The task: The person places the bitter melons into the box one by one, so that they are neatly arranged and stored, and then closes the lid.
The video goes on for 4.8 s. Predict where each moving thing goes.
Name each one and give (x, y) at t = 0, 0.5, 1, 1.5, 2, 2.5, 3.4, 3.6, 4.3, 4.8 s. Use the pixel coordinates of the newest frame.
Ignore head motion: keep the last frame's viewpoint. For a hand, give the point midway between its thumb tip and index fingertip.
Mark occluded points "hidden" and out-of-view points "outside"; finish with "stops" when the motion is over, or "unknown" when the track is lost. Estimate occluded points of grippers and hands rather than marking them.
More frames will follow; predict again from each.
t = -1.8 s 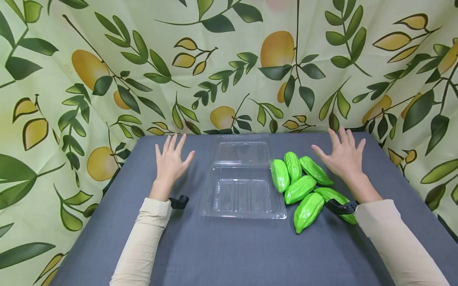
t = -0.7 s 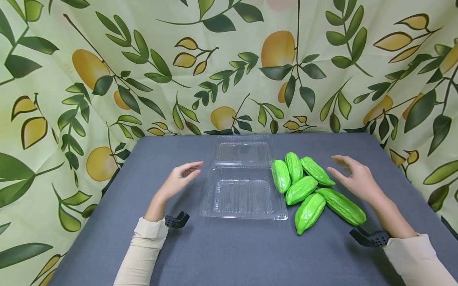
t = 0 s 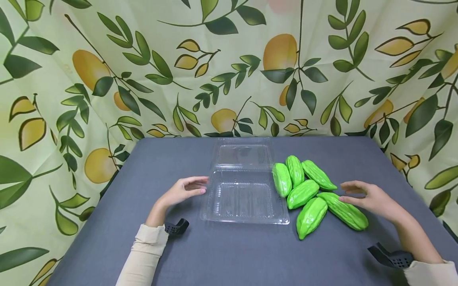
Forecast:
green bitter melon: (344, 211) (344, 211) (344, 211) (348, 207) (341, 197) (322, 192) (292, 189) (287, 189) (268, 188) (260, 190)
right hand: (345, 194) (347, 206) (347, 207) (352, 202) (347, 193) (329, 187) (299, 185) (293, 184) (273, 182) (264, 183)

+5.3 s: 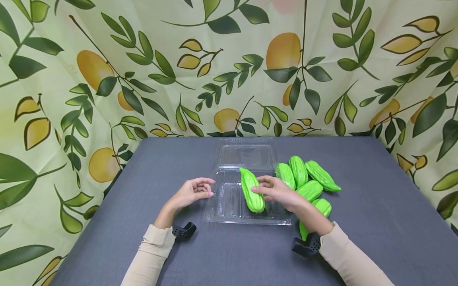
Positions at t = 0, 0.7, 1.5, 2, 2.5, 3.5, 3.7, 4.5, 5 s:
green bitter melon: (252, 191) (239, 193) (228, 197) (224, 199) stops
right hand: (256, 185) (242, 189) (231, 195) (232, 196) (238, 195) (257, 195) (263, 194) (292, 196) (309, 199)

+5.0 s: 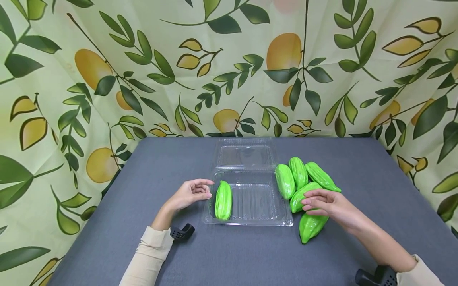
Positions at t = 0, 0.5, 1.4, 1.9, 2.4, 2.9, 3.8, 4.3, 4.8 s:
green bitter melon: (313, 222) (313, 222) (313, 222) (313, 222) (314, 220) (311, 219) (313, 218) (311, 213) (307, 210)
right hand: (309, 201) (323, 202) (338, 212) (336, 211) (331, 211) (328, 211) (329, 205) (328, 199) (325, 195)

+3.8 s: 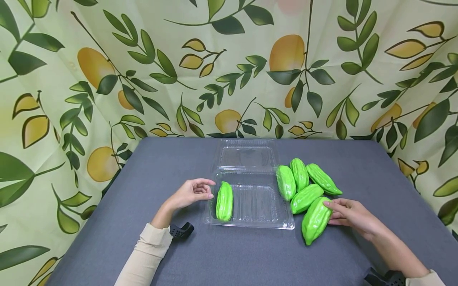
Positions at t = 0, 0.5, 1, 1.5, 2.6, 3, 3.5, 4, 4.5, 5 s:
green bitter melon: (316, 220) (316, 215) (312, 211) (306, 209) (287, 201) (282, 198) (275, 196) (267, 196) (261, 195) (253, 196)
right hand: (330, 207) (330, 201) (326, 197) (320, 193) (299, 185) (294, 182) (286, 180) (277, 181) (271, 180) (263, 181)

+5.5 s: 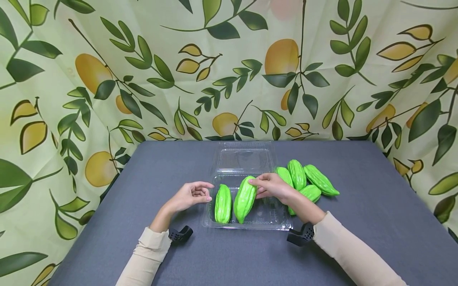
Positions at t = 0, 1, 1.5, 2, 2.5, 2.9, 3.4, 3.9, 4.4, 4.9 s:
right hand: (254, 184) (245, 188) (244, 189) (244, 193) (246, 193) (249, 190) (256, 187) (264, 185) (274, 187) (285, 189)

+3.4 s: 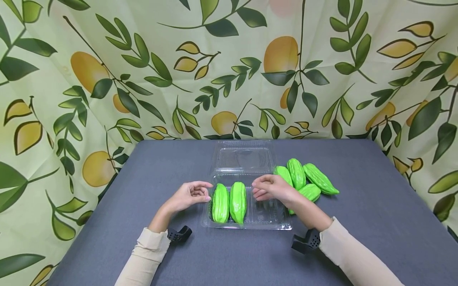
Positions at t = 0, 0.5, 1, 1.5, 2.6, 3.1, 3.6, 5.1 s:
green bitter melon: (306, 196) (306, 196) (306, 196) (306, 196) (304, 202) (308, 206) stops
right hand: (255, 186) (263, 185) (273, 186) (285, 189) (315, 196) (320, 202) (322, 204) (322, 200)

